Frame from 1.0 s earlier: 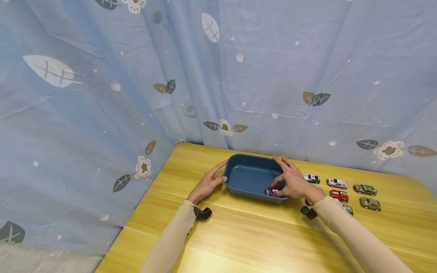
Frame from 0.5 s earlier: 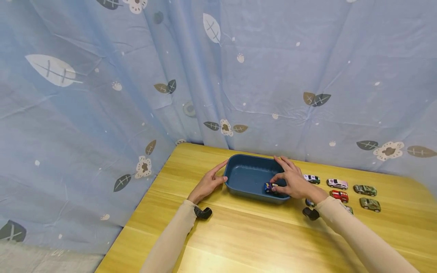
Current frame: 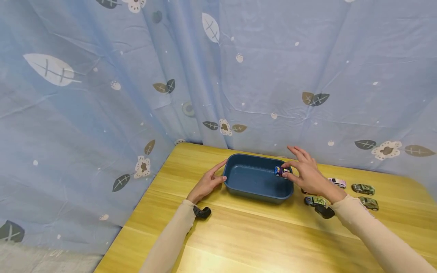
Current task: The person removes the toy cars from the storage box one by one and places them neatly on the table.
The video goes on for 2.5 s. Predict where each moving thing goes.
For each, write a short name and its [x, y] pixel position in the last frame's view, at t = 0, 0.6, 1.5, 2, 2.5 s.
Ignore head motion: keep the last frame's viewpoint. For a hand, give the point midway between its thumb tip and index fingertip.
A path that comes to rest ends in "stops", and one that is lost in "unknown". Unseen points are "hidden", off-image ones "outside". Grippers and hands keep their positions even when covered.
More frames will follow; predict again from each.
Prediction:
blue toy car: [282, 171] [345, 183] [373, 214] [371, 216] [371, 216]
right hand: [281, 173] [345, 184] [376, 215] [374, 217] [372, 217]

